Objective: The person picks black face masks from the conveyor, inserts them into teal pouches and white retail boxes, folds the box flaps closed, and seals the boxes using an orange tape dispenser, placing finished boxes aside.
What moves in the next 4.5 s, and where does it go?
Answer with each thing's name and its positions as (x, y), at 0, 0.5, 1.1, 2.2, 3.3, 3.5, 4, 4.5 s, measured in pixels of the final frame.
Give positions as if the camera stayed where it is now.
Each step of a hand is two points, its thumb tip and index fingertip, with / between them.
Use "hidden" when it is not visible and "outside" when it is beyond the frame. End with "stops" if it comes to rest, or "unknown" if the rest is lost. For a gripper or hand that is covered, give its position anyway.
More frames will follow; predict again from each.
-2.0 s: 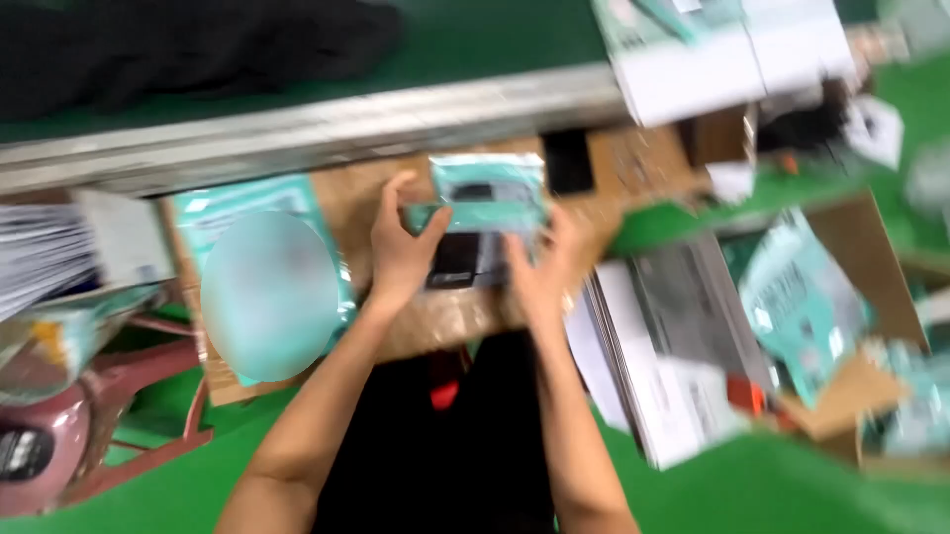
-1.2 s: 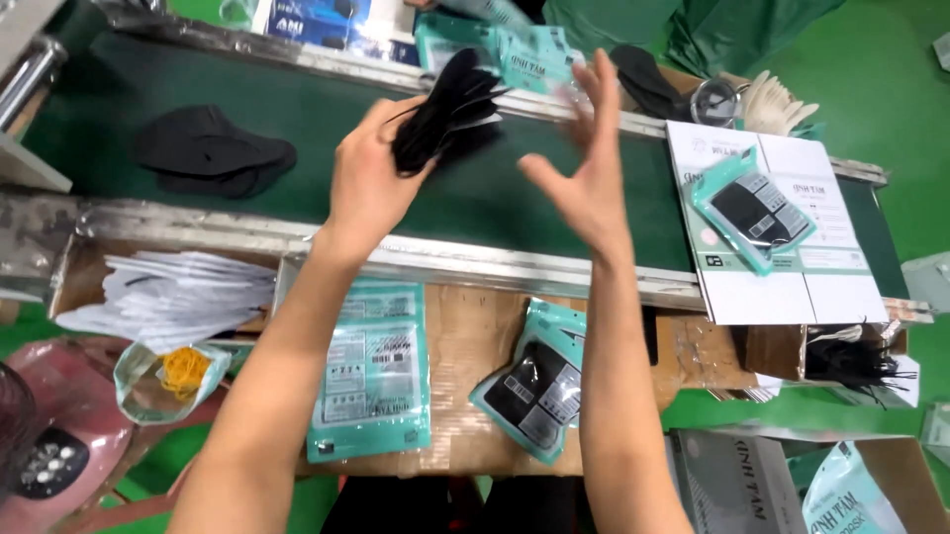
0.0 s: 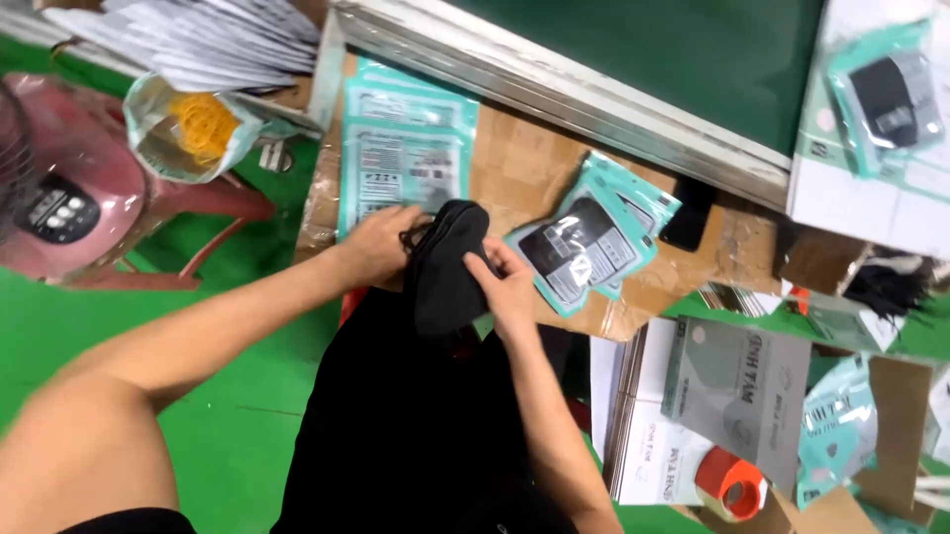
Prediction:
stack of black masks: (448, 267) (506, 275) (585, 205) hidden hidden hidden hidden hidden
teal mask pouch: (404, 181) (474, 160) (532, 156) (572, 308) (550, 228) stops
white retail box: (794, 415) (794, 415) (794, 415) (794, 415) (835, 474) (817, 494) (821, 484) (800, 471)
left hand: (415, 264)/(427, 243) (496, 260)/(497, 254) (526, 239)/(522, 231) (578, 241)/(575, 249) (729, 416)/(794, 380) (739, 465)/(817, 434) (744, 459)/(805, 467) (751, 460)/(802, 453)
right hand: (471, 261)/(475, 243) (513, 234)/(540, 216) (549, 277)/(545, 283) (663, 303)/(661, 309) (781, 498)/(853, 463) (741, 485)/(794, 430) outside (778, 517)/(776, 505)

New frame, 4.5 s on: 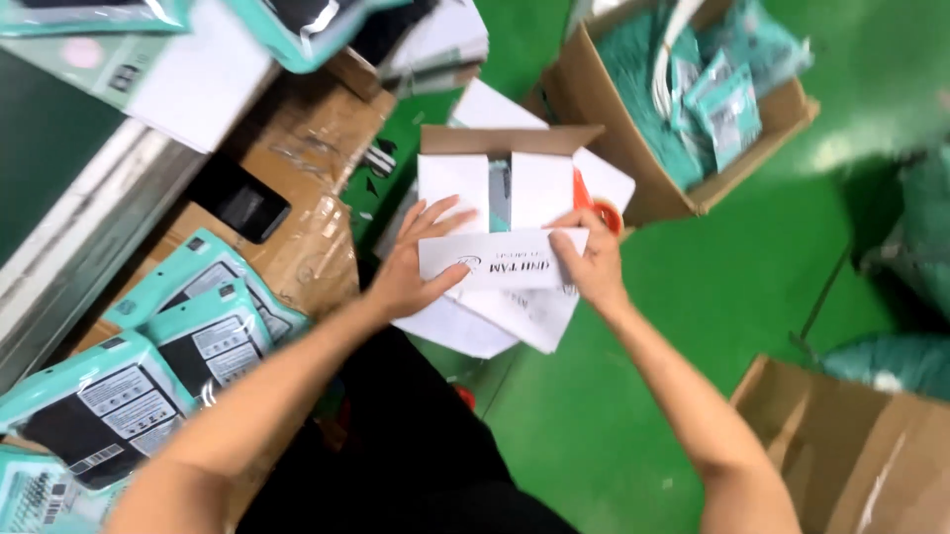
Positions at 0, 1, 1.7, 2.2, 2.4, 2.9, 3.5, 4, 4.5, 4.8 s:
white retail box: (502, 215) (477, 237) (482, 243) (483, 235) (458, 240) (434, 250) (468, 238) (495, 221) (459, 219) (562, 60)
orange tape dispenser: (597, 208) (597, 208) (574, 208) (579, 231) (574, 250) (533, 254) (542, 243) (568, 277) (586, 276) (751, 104)
black fabric scrap: hidden (403, 29) (477, 229) (477, 229) (465, 223) (480, 227) (480, 227) (480, 227) (480, 227) hidden
left hand: (465, 272)/(470, 219) (439, 261)/(439, 210) (430, 251)/(442, 215) (440, 245)/(448, 209) (474, 241)/(457, 215) (363, 186)/(361, 203) (470, 271)/(433, 154) (548, 281)/(581, 239) (398, 230)/(389, 220) (463, 40)/(449, 51)
right hand: (557, 244)/(548, 235) outside (561, 240)/(575, 226) (622, 218)/(602, 226) (612, 245)/(596, 239) (560, 240)/(557, 235) (578, 237)/(578, 230) (567, 272)/(600, 279) (579, 289)/(612, 291) (790, 78)/(788, 91)

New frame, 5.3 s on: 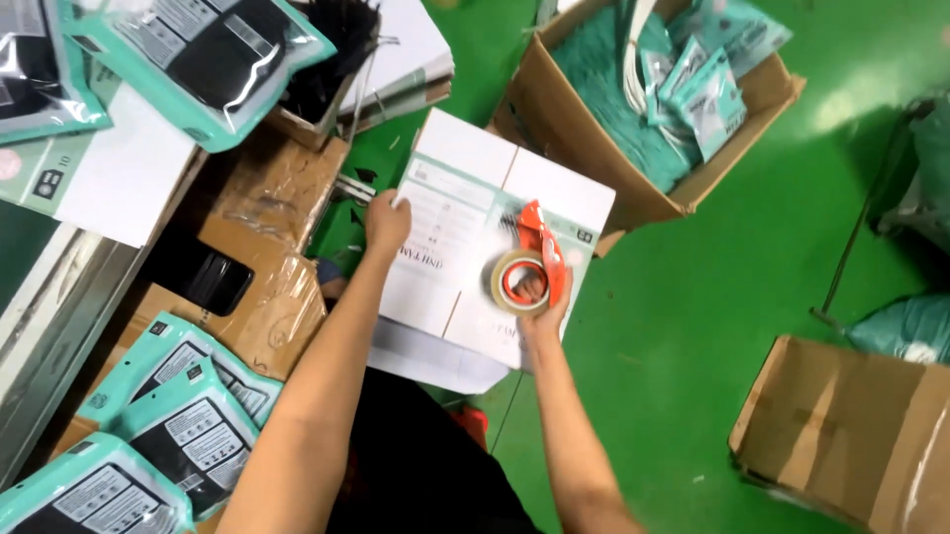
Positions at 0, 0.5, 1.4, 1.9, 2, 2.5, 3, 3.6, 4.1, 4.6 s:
orange tape dispenser: (531, 267) (536, 270) (566, 315) (566, 315) (565, 304) (564, 266) (562, 242) (578, 270) (497, 292) (454, 291)
white retail box: (487, 237) (489, 230) (452, 298) (474, 281) (488, 295) (468, 273) (471, 299) (451, 318) (389, 356) (367, 367)
left hand: (410, 207)/(404, 201) (422, 208)/(398, 179) (434, 179)/(412, 138) (319, 272)/(309, 244) (420, 340)/(424, 289) (404, 322)/(394, 288) (403, 327)/(391, 269) (440, 337)/(421, 280) (356, 278)/(357, 290) (392, 319)/(333, 224)
right hand: (571, 268)/(546, 276) (579, 270)/(548, 273) (469, 399)/(464, 316) (611, 264)/(608, 240) (534, 269)/(522, 244) (568, 217)/(564, 199) (533, 273)/(544, 244) (651, 255)/(624, 272) (574, 267)/(558, 253) (520, 251)/(515, 255)

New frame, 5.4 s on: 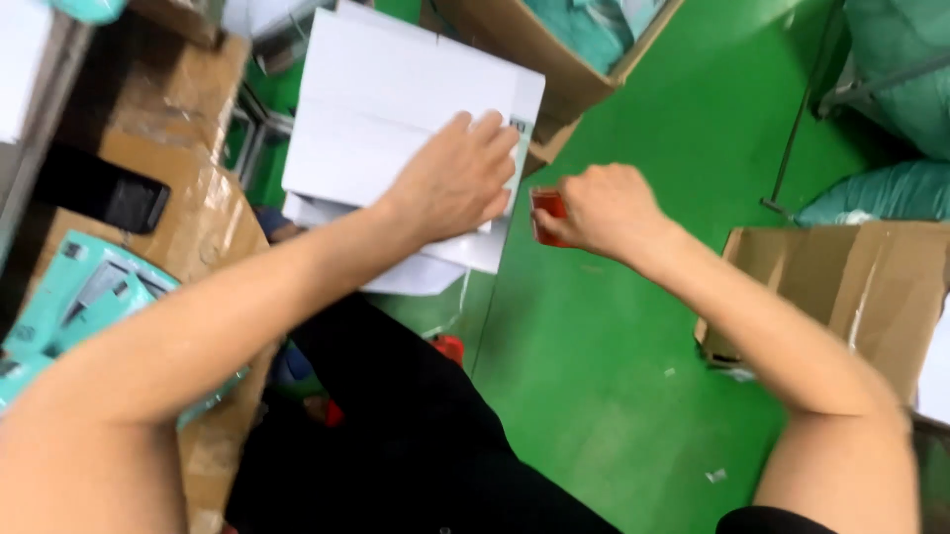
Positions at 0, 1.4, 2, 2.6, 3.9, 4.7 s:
teal mask pouch: (146, 374) (146, 374) (146, 358) (201, 329) hidden hidden
teal mask pouch: outside outside outside (92, 466) hidden hidden
orange tape dispenser: (551, 217) hidden hidden (423, 271) stops
white retail box: (404, 126) (396, 167) (372, 117) stops
teal mask pouch: (89, 297) (89, 297) (89, 297) (203, 284) hidden hidden
left hand: (506, 202)/(494, 171) (421, 246)/(427, 199) (8, 456)/outside (188, 423)/(80, 388) outside outside
right hand: (542, 216)/(579, 206) (482, 204)/(461, 165) (132, 345)/(114, 279) (215, 383)/(195, 335) (71, 253)/(50, 235) outside

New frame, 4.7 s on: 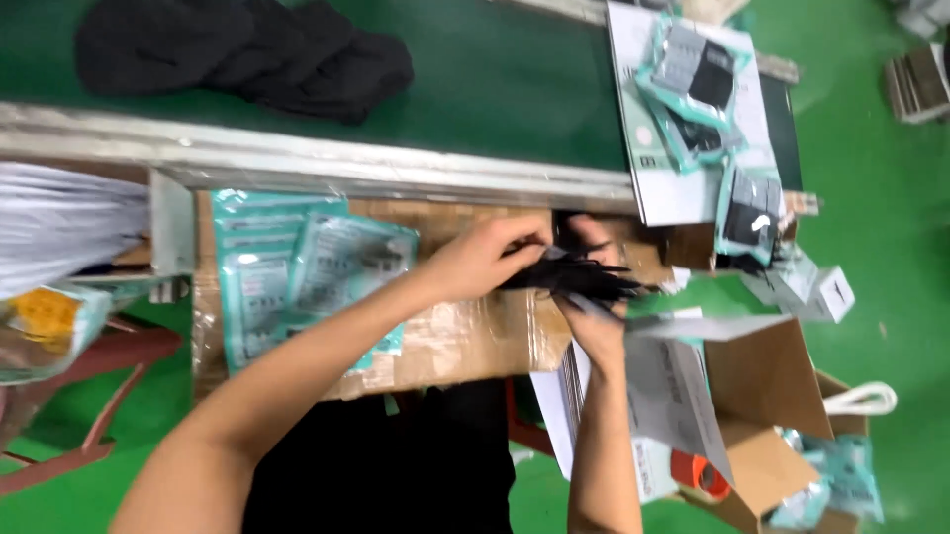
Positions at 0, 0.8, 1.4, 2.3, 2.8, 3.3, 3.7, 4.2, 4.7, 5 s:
stack of black masks: (576, 276) (507, 289) (421, 338) (482, 248) hidden hidden hidden hidden hidden hidden
teal mask pouch: (350, 274) (350, 274) (360, 246) (449, 252) (497, 342) (541, 344) (541, 287) (648, 307) (770, 437) (692, 419)
teal mask pouch: (750, 214) (750, 214) (750, 214) (750, 214) (750, 214) (750, 214) (750, 214) (761, 261) (769, 401) hidden
bunch of teal mask pouches: (689, 92) (689, 92) (689, 92) (689, 92) (689, 92) (689, 92) (689, 92) (689, 92) (689, 92) (708, 92)
left hand: (534, 258)/(537, 246) (389, 315)/(397, 292) (378, 321)/(378, 314) (476, 348)/(475, 327) (474, 352)/(480, 329) (519, 315)/(523, 293) (535, 300)/(528, 270) (654, 287)/(662, 210) (709, 267)/(727, 212) (655, 51)/(655, 17)
right hand: (543, 280)/(578, 224) (524, 298)/(531, 279) (440, 318)/(441, 307) (486, 322)/(475, 324) (519, 352)/(551, 328) (608, 316)/(610, 308) (670, 227)/(728, 199) (753, 337)/(740, 308) (781, 460)/(795, 440) (689, 419)/(718, 410)

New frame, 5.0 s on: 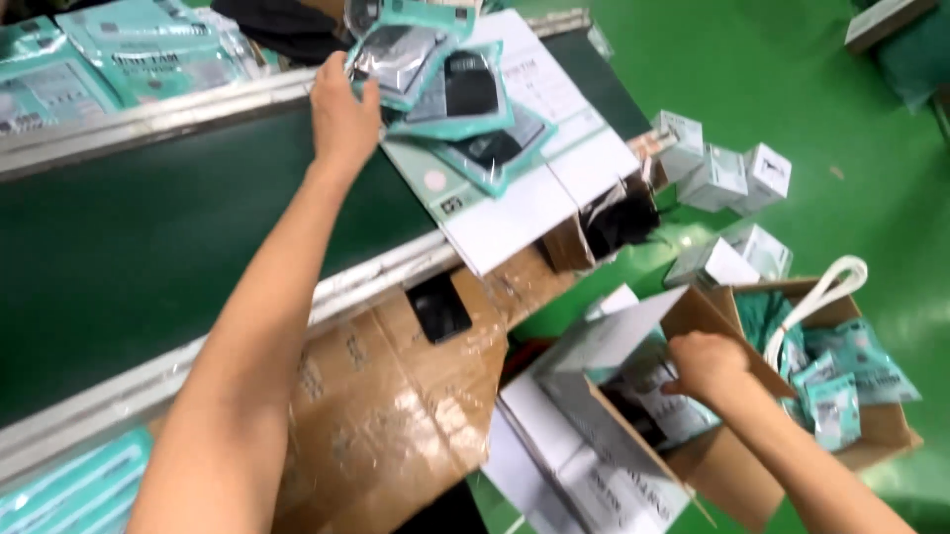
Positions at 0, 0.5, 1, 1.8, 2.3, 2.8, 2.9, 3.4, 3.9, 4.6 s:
bunch of teal mask pouches: (445, 92) (479, 92) (510, 149) (380, 418) (706, 350) (659, 322) (667, 317) (647, 400) stops
stack of black masks: hidden (43, 321) (43, 321) (43, 321) (43, 321) outside outside (356, 472) (349, 459) (308, 523)
left hand: (371, 82)/(343, 51) (436, 85)/(395, 66) (499, 157)/(456, 120) (372, 443)/(323, 378) (455, 506)/(450, 438) (58, 332)/outside (23, 314)/outside outside/(237, 493) (333, 496)/(268, 460) outside
right hand: (661, 393)/(685, 361) (494, 77)/(517, 21) (525, 137)/(544, 122) (390, 436)/(395, 377) (737, 360)/(739, 330) (660, 386)/(643, 324) (658, 364)/(649, 313) (377, 464)/(364, 434) (358, 510)/(342, 446) (318, 515)/(312, 491)

